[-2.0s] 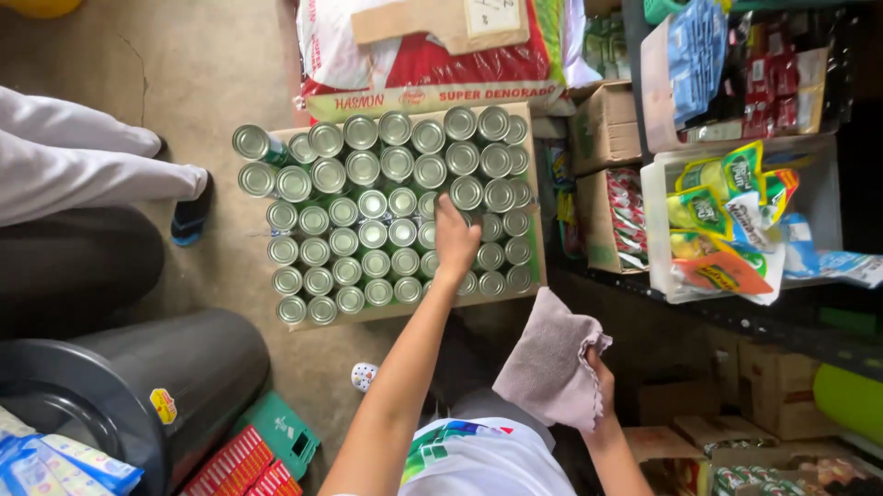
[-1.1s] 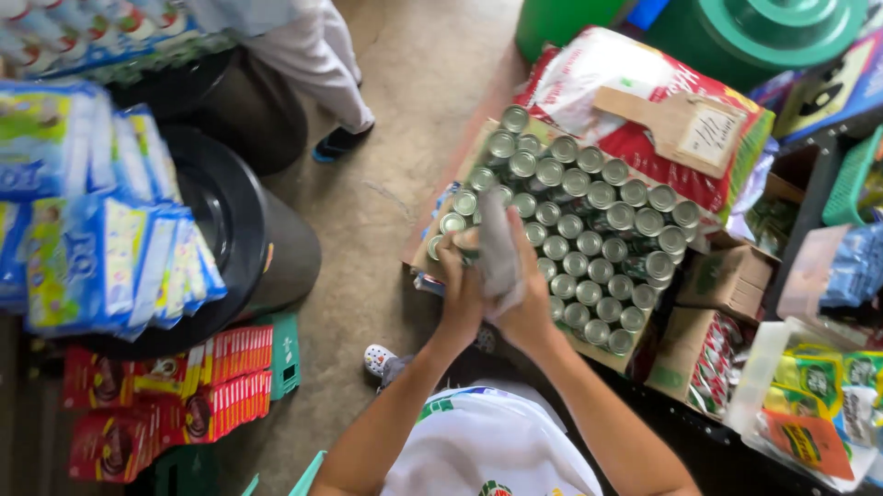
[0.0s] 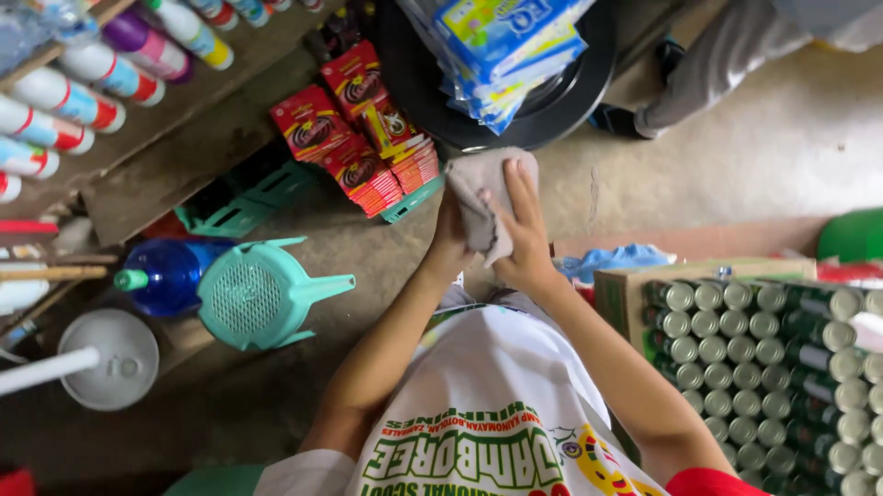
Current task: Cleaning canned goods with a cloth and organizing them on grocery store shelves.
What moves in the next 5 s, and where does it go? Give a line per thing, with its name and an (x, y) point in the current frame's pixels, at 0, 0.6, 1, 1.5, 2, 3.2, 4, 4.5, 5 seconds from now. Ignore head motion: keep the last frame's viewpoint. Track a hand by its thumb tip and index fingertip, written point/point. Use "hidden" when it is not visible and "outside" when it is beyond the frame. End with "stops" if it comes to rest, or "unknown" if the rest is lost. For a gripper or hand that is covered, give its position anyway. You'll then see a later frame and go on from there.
pale lilac cloth: (483, 196) (553, 130) (591, 149) (593, 118) (593, 175) (546, 183) (579, 168) (585, 193) (633, 233)
green KIM can: hidden (517, 186) (529, 187) (550, 190) (534, 184) (496, 156) (500, 145) (516, 144) (575, 150)
left hand: (476, 194)/(482, 160) (494, 174)/(515, 162) (501, 198)/(539, 201) (528, 174)/(550, 170) (539, 196)/(533, 147) (479, 161)/(504, 147) (487, 145)/(508, 134) (495, 144)/(530, 132) (558, 151)/(567, 128)
right hand: (482, 213)/(491, 177) (544, 163)/(546, 142) (552, 188)/(557, 144) (578, 155)/(567, 138) (593, 213)/(563, 171) (554, 222)/(534, 173) (572, 208)/(550, 161) (582, 229)/(568, 168) (604, 263)/(607, 198)

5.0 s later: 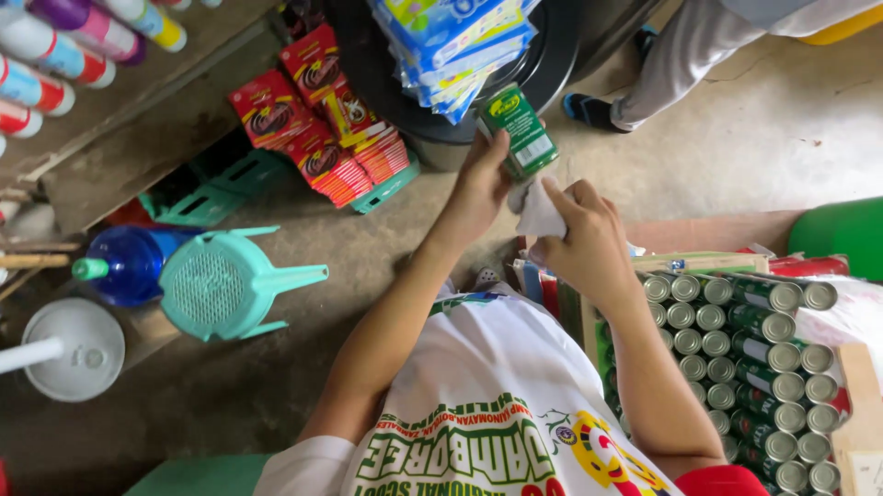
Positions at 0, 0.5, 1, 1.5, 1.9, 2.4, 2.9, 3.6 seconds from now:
pale lilac cloth: (538, 211) (601, 214) (748, 295) (708, 359) (730, 327) hidden hidden hidden
green KIM can: (517, 132) (578, 136) (546, 132) (538, 97) (535, 12) outside outside outside
left hand: (499, 132)/(511, 109) (564, 138)/(578, 109) (528, 101)/(570, 95) (522, 73)/(552, 68) outside outside outside outside
right hand: (541, 248)/(544, 180) (579, 231)/(583, 205) (723, 319)/(747, 308) (674, 344)/(687, 361) (697, 185)/(690, 187) outside outside outside

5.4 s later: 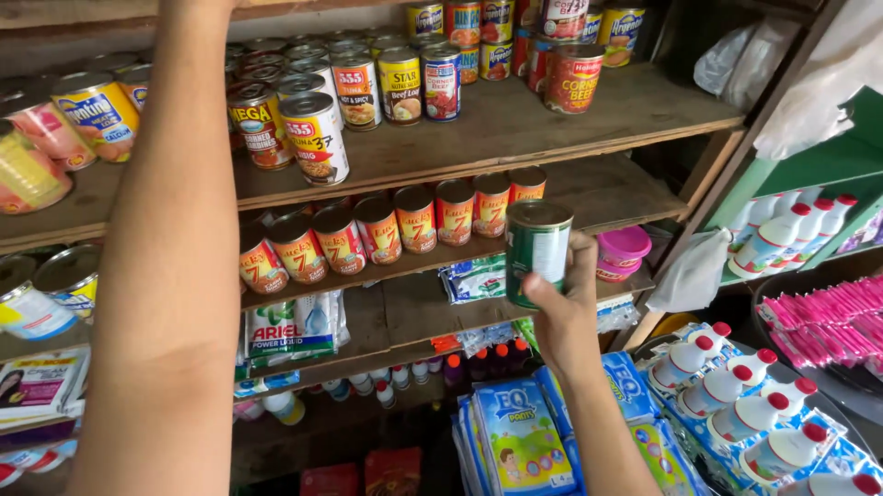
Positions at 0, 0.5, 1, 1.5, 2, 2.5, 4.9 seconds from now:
green KIM can: (538, 254) (525, 211) outside outside outside outside hidden
right hand: (521, 273)/(546, 237) (527, 236)/(547, 180) (470, 26)/outside outside outside outside outside

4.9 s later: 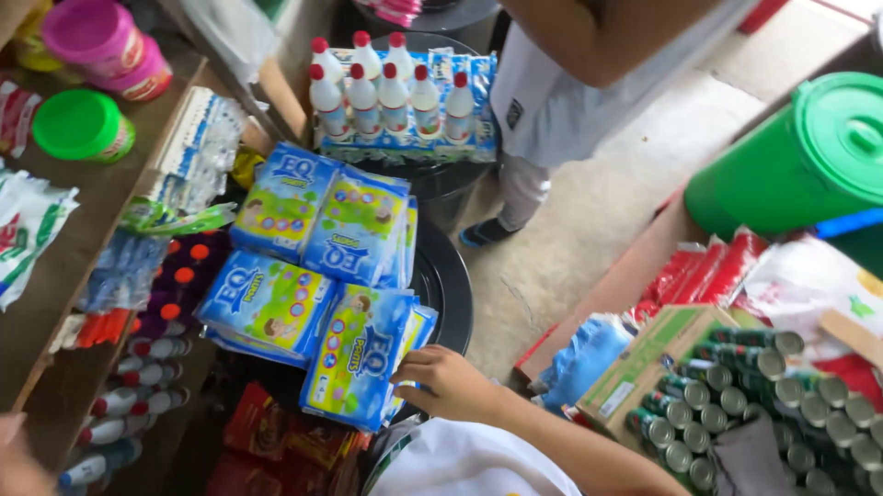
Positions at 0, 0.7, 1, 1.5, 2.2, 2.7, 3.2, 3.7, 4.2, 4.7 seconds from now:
pale lilac cloth: (752, 459) (752, 459) (752, 459) (752, 459) outside outside outside outside outside (758, 491)
left hand: (112, 394)/(74, 387) (386, 467)/(386, 446) (428, 494)/(434, 476) (515, 465)/(518, 453) outside outside outside outside outside outside/(724, 462)
right hand: (398, 398)/(394, 388) outside/(410, 491) outside/(447, 492) (691, 464)/(705, 455) outside outside outside outside outside outside

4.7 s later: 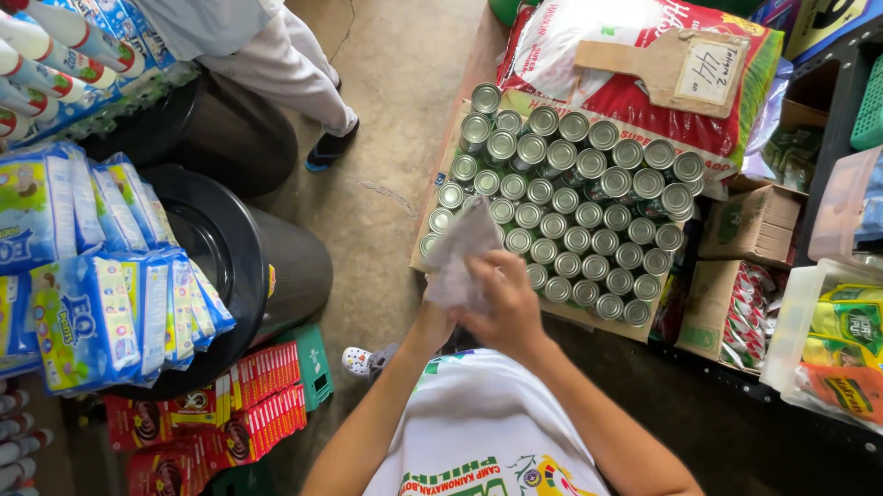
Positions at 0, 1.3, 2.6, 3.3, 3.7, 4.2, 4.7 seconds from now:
pale lilac cloth: (462, 258) (431, 257) (405, 259) (422, 261) (387, 280) (417, 240) (423, 252)
left hand: (454, 279)/(459, 248) (408, 248)/(433, 230) (388, 265)/(409, 240) (400, 268)/(418, 254) (391, 272)/(393, 250) (398, 261)/(418, 246) (404, 262)/(425, 251)
right hand: (468, 294)/(483, 258) (430, 271)/(421, 238) (399, 259)/(394, 238) (401, 256)/(411, 252) (378, 308)/(384, 253) (413, 226)/(413, 238) (409, 238)/(425, 238)

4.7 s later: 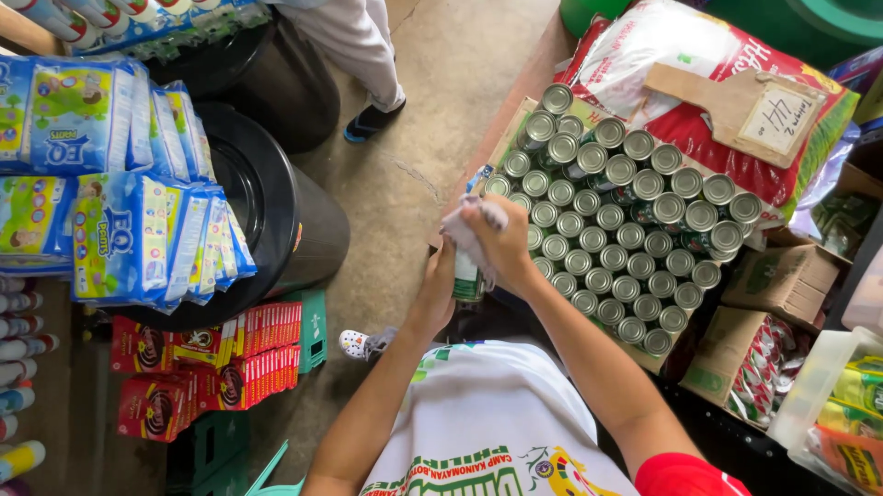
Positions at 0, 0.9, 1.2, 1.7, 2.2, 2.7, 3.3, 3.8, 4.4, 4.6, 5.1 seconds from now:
pale lilac cloth: (470, 234) (477, 253) (491, 252) (515, 244) (501, 246) (540, 270) (584, 276) (582, 265) (560, 313) (560, 313) hidden
green KIM can: (468, 276) (459, 265) (462, 248) (493, 259) (513, 269) (533, 282) (493, 269) (454, 282) (316, 355) (268, 409) (155, 420)
left hand: (450, 240)/(471, 235) (472, 271)/(468, 234) (470, 267)/(464, 223) (502, 277)/(501, 232) (508, 287)/(503, 242) (525, 298)/(526, 259) (504, 291)/(487, 250) (439, 283)/(443, 254) (285, 362)/(309, 332) (242, 410)/(273, 384) (141, 448)/(171, 401)
right hand: (460, 218)/(474, 222) (473, 245)/(474, 234) (481, 252)/(487, 243) (525, 221)/(510, 223) (515, 237)/(500, 241) (543, 252)/(528, 255) (581, 257)/(584, 259) (551, 265)/(584, 234) (325, 343)/(312, 311) (260, 411)/(245, 367) (126, 433)/(121, 381)

